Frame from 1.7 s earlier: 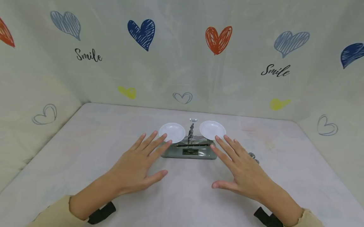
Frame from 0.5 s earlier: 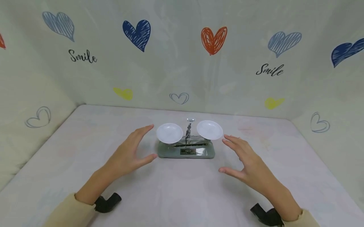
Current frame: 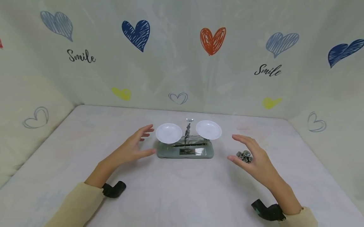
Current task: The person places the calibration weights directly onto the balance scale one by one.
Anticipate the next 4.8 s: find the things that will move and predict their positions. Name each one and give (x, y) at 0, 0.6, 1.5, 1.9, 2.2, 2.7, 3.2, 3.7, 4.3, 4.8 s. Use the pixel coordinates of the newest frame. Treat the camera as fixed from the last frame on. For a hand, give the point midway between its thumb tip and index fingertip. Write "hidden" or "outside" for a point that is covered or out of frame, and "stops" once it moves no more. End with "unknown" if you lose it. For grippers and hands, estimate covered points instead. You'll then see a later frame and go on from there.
large steel calibration weight: (246, 154) (246, 154) (246, 154) (246, 154) (246, 154) (246, 154) (246, 153) (246, 151) (242, 140) (232, 130)
left hand: (151, 138) (158, 142) (162, 146) stops
right hand: (230, 149) (242, 144) (250, 149) (247, 153) (248, 152) (247, 153) (248, 151) (249, 149) (245, 138) (234, 127)

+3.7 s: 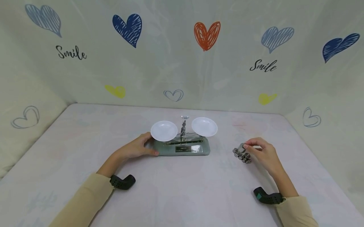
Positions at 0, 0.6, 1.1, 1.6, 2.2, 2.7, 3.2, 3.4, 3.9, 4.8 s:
large steel calibration weight: (242, 148) (238, 137) (227, 127) (215, 126) (209, 126) (208, 129) stops
right hand: (244, 146) (241, 135) (229, 124) (217, 122) (210, 122) (209, 125) (209, 126) (209, 125) (216, 125) (231, 133)

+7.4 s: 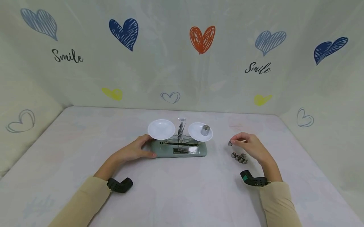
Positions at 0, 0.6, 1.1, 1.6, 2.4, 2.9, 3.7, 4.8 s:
small steel calibration weight: (230, 143) (221, 135) (211, 134) (209, 134) stops
right hand: (231, 142) (222, 134) (211, 133) unknown

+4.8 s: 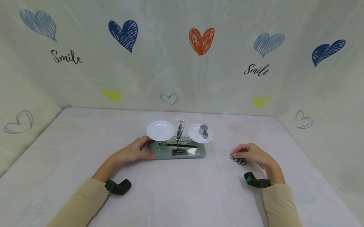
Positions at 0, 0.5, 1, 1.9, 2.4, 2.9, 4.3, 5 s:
small steel calibration weight: (233, 156) (232, 156) (232, 156) (231, 151) (225, 143) (215, 140) (202, 137) (201, 136)
right hand: (232, 157) (233, 156) (232, 155) (232, 150) (226, 143) (216, 138) (204, 138) (204, 137)

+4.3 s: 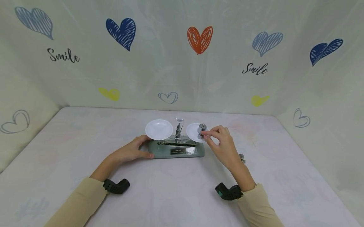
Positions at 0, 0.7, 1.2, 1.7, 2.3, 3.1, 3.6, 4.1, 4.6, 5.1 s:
medium steel calibration weight: (241, 156) (241, 156) (241, 156) (241, 156) (241, 156) (241, 156) (241, 157) (240, 156) (238, 156) (233, 152)
right hand: (203, 137) (202, 136) (209, 134) (225, 133) (233, 141) (240, 155) (241, 158) (241, 158) (239, 155) (235, 149)

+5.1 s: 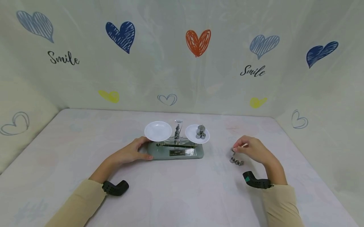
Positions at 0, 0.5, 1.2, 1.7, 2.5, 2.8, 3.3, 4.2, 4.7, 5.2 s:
medium steel calibration weight: (232, 153) (218, 145) (187, 143) (164, 135) (153, 132) stops
right hand: (233, 150) (219, 144) (186, 141) (162, 133) (150, 130) (150, 130) (154, 129) (199, 130) (223, 144) (231, 155)

